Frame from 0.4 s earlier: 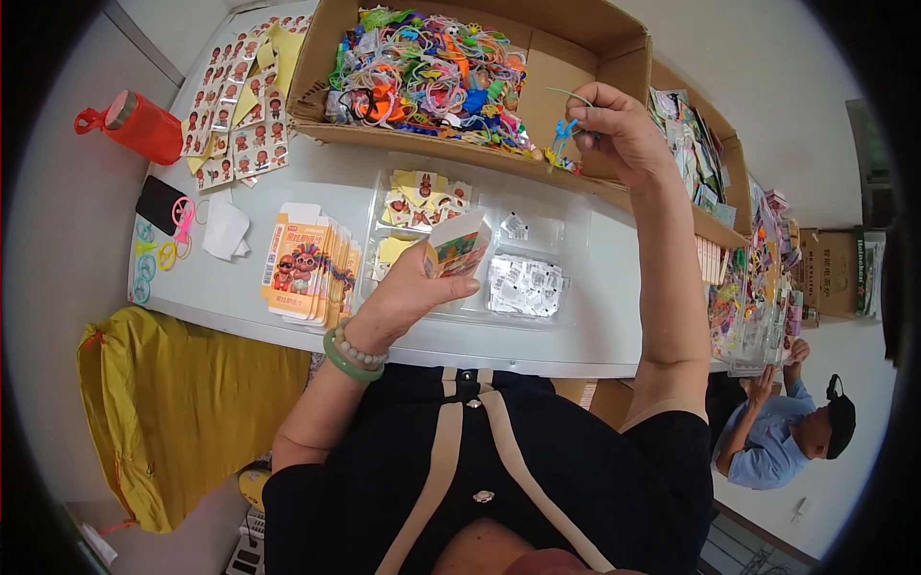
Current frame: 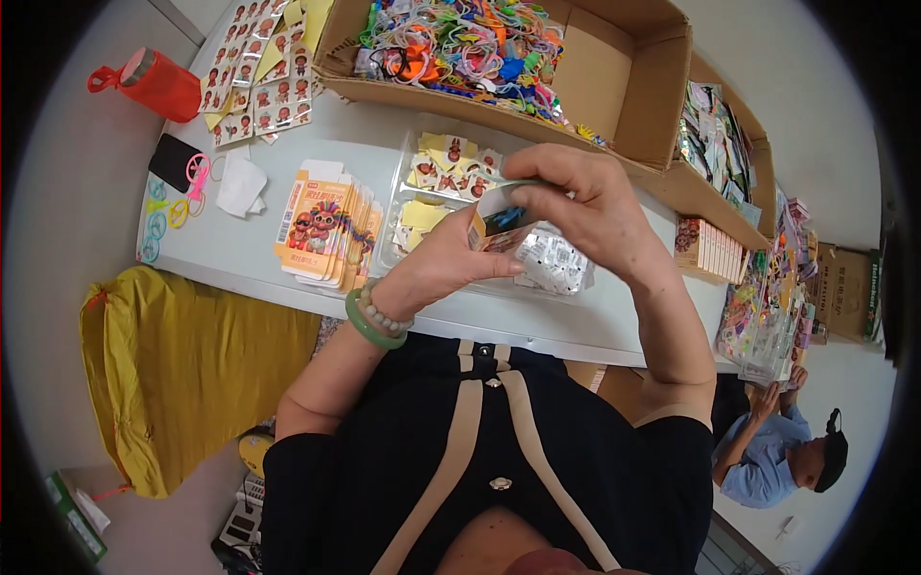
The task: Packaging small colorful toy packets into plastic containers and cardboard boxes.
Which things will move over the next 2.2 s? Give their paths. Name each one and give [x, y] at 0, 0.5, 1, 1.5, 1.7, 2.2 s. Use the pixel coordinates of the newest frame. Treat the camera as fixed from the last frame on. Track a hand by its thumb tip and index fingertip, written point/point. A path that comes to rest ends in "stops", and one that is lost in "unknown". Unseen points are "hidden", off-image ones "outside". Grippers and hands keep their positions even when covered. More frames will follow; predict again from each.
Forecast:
small open colorful carton: [501, 223] [504, 226] [507, 232] [483, 220] [482, 218] [479, 230]
blue toy charm with mint green cord: [505, 217] [558, 176] [513, 223] [515, 181] [521, 188] [523, 231]
left hand: [523, 268]/[524, 215] [520, 271]/[523, 217] [520, 280]/[530, 224] [501, 269]/[513, 213] [501, 266]/[510, 212] [495, 277]/[507, 224]
right hand: [523, 188]/[520, 179] [570, 146]/[538, 132] [542, 191]/[521, 179] [534, 195]/[522, 181] [540, 196]/[529, 179] [567, 229]/[565, 219]

